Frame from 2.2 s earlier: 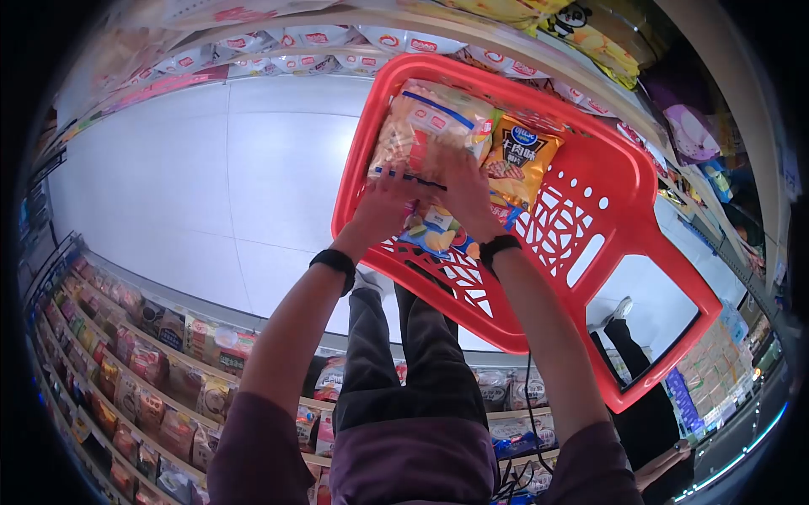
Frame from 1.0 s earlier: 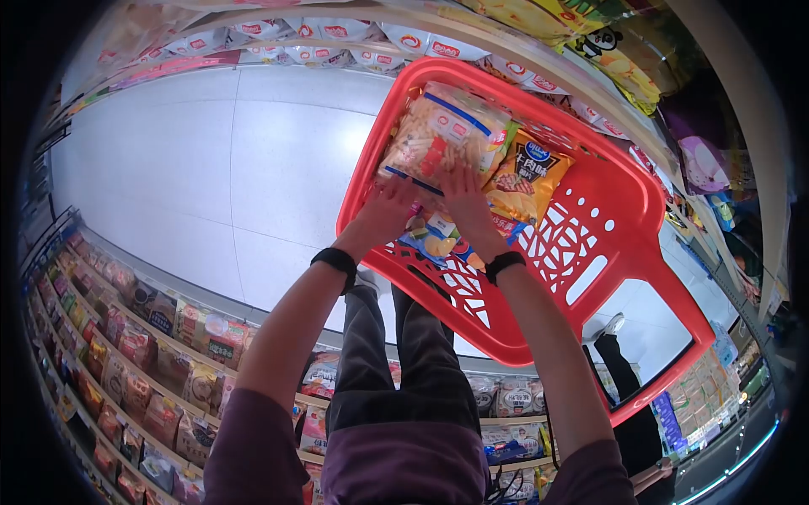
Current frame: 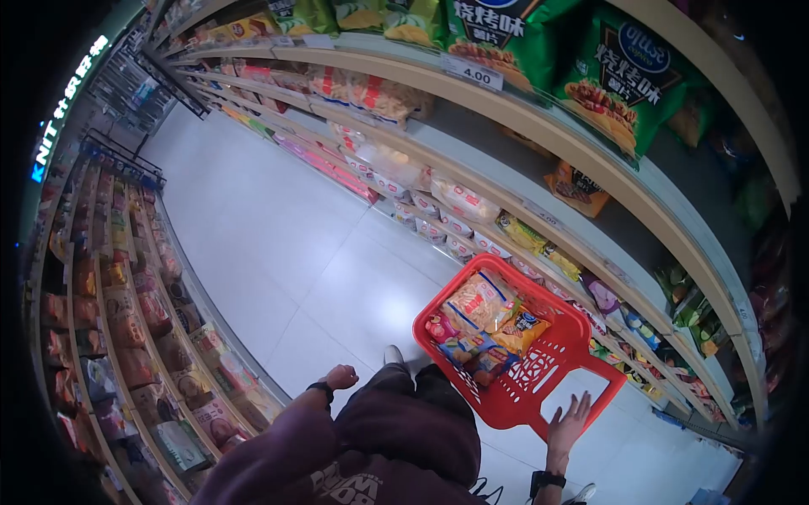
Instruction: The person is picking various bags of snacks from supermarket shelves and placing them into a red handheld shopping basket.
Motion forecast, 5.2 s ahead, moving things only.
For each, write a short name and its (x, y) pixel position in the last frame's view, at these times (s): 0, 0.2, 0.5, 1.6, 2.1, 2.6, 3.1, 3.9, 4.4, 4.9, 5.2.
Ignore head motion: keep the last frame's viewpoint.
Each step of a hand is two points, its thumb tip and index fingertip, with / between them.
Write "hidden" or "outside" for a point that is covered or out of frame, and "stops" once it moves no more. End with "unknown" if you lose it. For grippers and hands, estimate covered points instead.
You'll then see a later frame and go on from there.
red shopping basket: (503, 338) (503, 338) (499, 337) (442, 328) (389, 340) stops
clear bag of round shrimp chips: (463, 199) (463, 199) (463, 199) (463, 199) (463, 199) (463, 199) (458, 200) (435, 231) (401, 252) (394, 245) (381, 242)
left hand: (358, 377)/(353, 376) (370, 368)/(367, 366) (395, 324)/(395, 320) (313, 284)/(315, 284) (320, 301)/(318, 303) (309, 313)/(308, 315) (321, 296)/(320, 298) (368, 265)/(373, 248) (342, 247)/(376, 232) (341, 253)/(364, 239) (324, 263)/(343, 227)
right hand: (562, 413)/(577, 398) (577, 423)/(601, 415) (572, 425)/(591, 422) (532, 441)/(547, 440) (498, 340)/(513, 329) (471, 211)/(485, 195) (487, 216)/(488, 214) (464, 209)/(467, 209) (436, 165)/(430, 176) (452, 218)/(456, 222) (393, 263)/(429, 232)

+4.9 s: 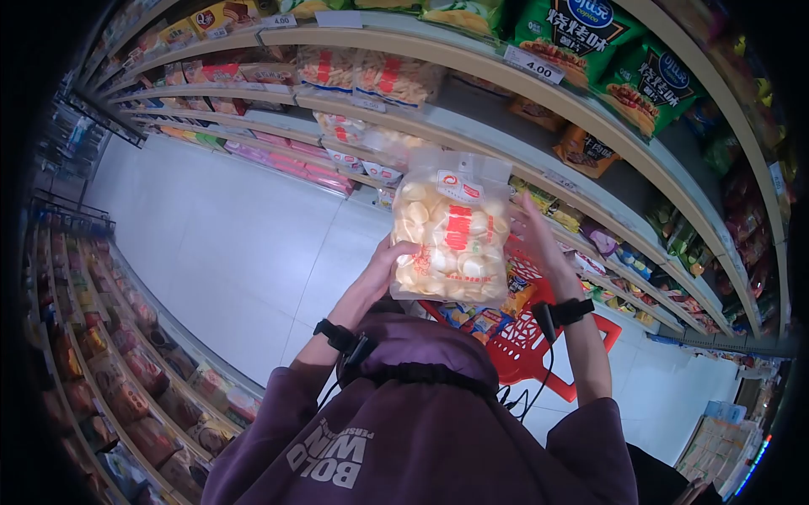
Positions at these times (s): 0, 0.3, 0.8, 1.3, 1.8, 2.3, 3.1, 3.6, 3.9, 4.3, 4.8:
clear bag of round shrimp chips: (451, 230) (444, 229) (438, 234) (424, 216) (458, 237) (430, 237) (429, 250) (465, 241) (447, 250) (417, 277) (433, 283)
left hand: (416, 248)/(421, 229) (407, 262)/(403, 221) (394, 254)/(398, 227) (420, 258)/(389, 209) (437, 236)/(368, 180) (401, 254)/(393, 224) (395, 243)/(397, 235) (457, 253)/(453, 227) (446, 237)/(417, 203) (390, 249)/(391, 251) (423, 286)/(406, 271)
right hand: (527, 196)/(511, 198) (481, 246)/(492, 211) (486, 233)/(490, 213) (454, 263)/(492, 208) (529, 228)/(481, 223) (496, 242)/(479, 225) (475, 256)/(474, 238) (484, 252)/(468, 242) (478, 276)/(471, 249) (456, 289)/(445, 282) (470, 292)/(465, 280)

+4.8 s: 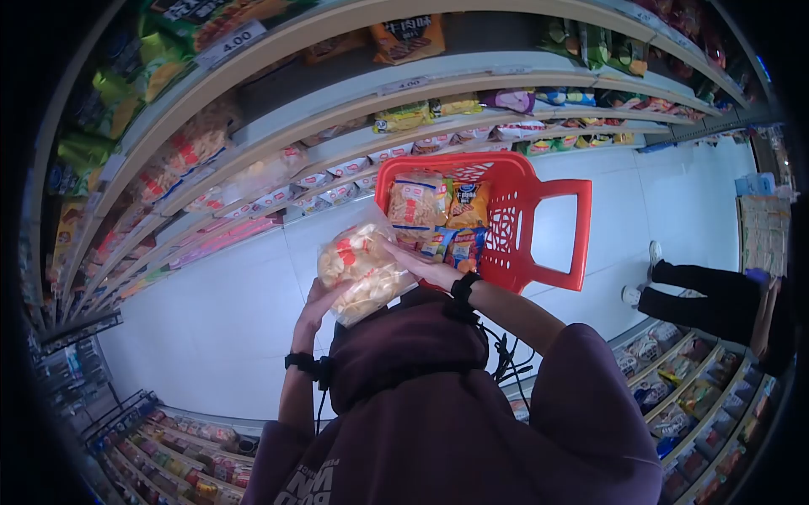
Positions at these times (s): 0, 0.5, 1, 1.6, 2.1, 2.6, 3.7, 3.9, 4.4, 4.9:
clear bag of round shrimp chips: (364, 268) (428, 258) (462, 204) (467, 205) stops
left hand: (348, 284)/(334, 276) (424, 274)/(404, 261) (445, 229)/(442, 211) (451, 213)/(464, 179) (450, 213)/(462, 187) (441, 232)/(454, 220) (438, 238)/(448, 226) (437, 239)/(446, 228) (419, 249)/(428, 240) (416, 253)/(418, 253)
right hand: (388, 261)/(384, 248) (450, 267)/(450, 253) (471, 213)/(486, 188) (474, 219)/(475, 186) (478, 216)/(480, 184) (470, 240)/(463, 230) (472, 197)/(481, 180) (458, 210)/(459, 191) (450, 258)/(447, 243) (422, 254)/(448, 239)

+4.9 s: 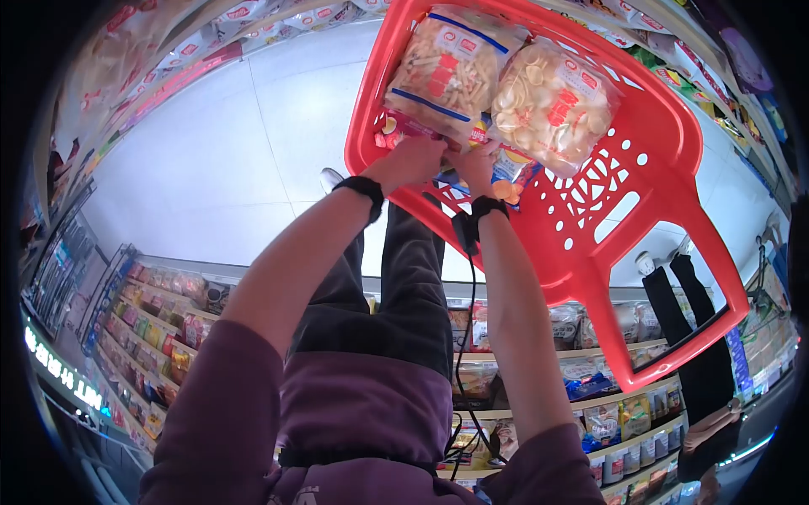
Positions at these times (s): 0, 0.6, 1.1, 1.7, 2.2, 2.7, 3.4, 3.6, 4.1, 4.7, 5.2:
red shopping basket: (528, 139) (528, 139) (528, 139) (528, 139) (527, 129) (533, 127) (526, 130) (532, 139) (537, 151) (555, 156) (597, 163)
small light-blue chip bag: (460, 162) (455, 160) (457, 158) (471, 145) stops
left hand: (433, 159)/(437, 155) (425, 163)/(442, 144) (401, 165)/(400, 159) (317, 216)/(319, 202) (300, 277)/(301, 271) (327, 324)/(328, 316) (357, 317)/(354, 314) (367, 323)/(364, 310) (399, 335)/(400, 330) (438, 333)/(434, 329) (446, 319)/(439, 311)
right hand: (443, 154)/(494, 139) (469, 168)/(471, 134) (471, 185)/(460, 159) (629, 296)/(651, 275) (679, 338)/(698, 334) (631, 350)/(648, 347) (638, 356)/(655, 354) (630, 365)/(651, 361) (674, 350)/(691, 344) (684, 349)/(699, 340) (702, 349)/(711, 344)

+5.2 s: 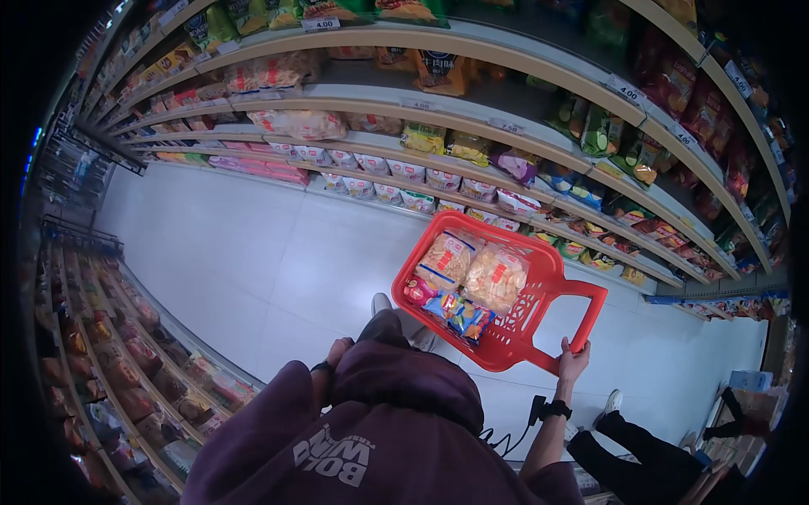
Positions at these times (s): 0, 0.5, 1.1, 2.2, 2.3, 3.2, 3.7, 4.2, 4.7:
yellow banana snack bag: (425, 138) (425, 138) (425, 138) (424, 144) (424, 139) (390, 121) (417, 166) (433, 211) (435, 235)
left hand: (356, 346)/(353, 346) (344, 305)/(342, 307) (391, 139)/(392, 142) (423, 141)/(420, 132) (417, 142)/(414, 135) (381, 142)/(391, 135) (399, 165)/(407, 171) (412, 226)/(414, 202) (411, 220)/(424, 223)
right hand: (566, 339)/(578, 338) (576, 346)/(589, 347) (444, 152)/(457, 152) (436, 132)/(439, 137) (433, 135)/(436, 141) (420, 106)/(426, 114) (441, 159)/(453, 156) (464, 219)/(476, 195) (479, 223)/(488, 208)

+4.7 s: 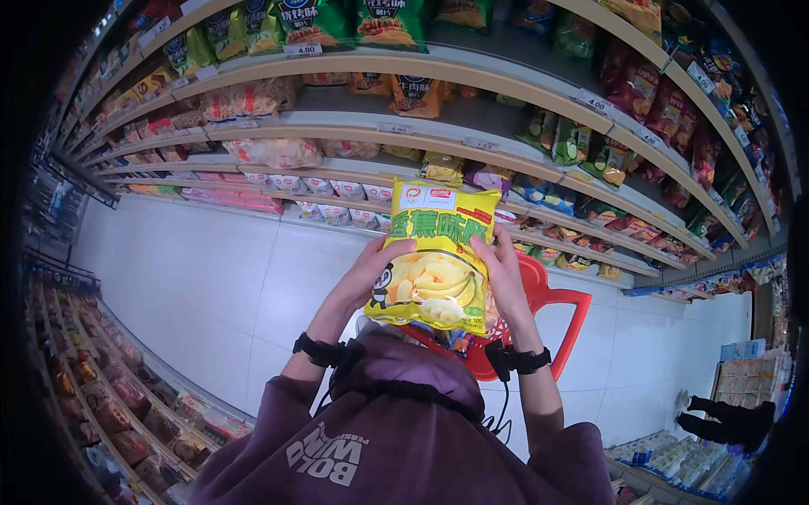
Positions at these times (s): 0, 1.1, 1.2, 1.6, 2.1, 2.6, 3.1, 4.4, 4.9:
yellow banana snack bag: (434, 255) (434, 253) (431, 255) (417, 257) (431, 252) (406, 265) (376, 260) (474, 328) (455, 315)
left hand: (411, 243)/(419, 244) (403, 252)/(394, 227) (399, 254)/(404, 237) (406, 270)/(400, 245) (405, 285)/(399, 243) (403, 261)/(396, 249) (354, 262)/(371, 261) (367, 327)/(360, 323) (425, 304)/(423, 295)
right hand: (474, 240)/(479, 225) (457, 262)/(448, 250) (464, 260)/(449, 250) (432, 269)/(444, 239) (436, 286)/(450, 248) (416, 285)/(448, 245) (406, 270)/(398, 260) (470, 334)/(482, 323) (473, 320)/(472, 302)

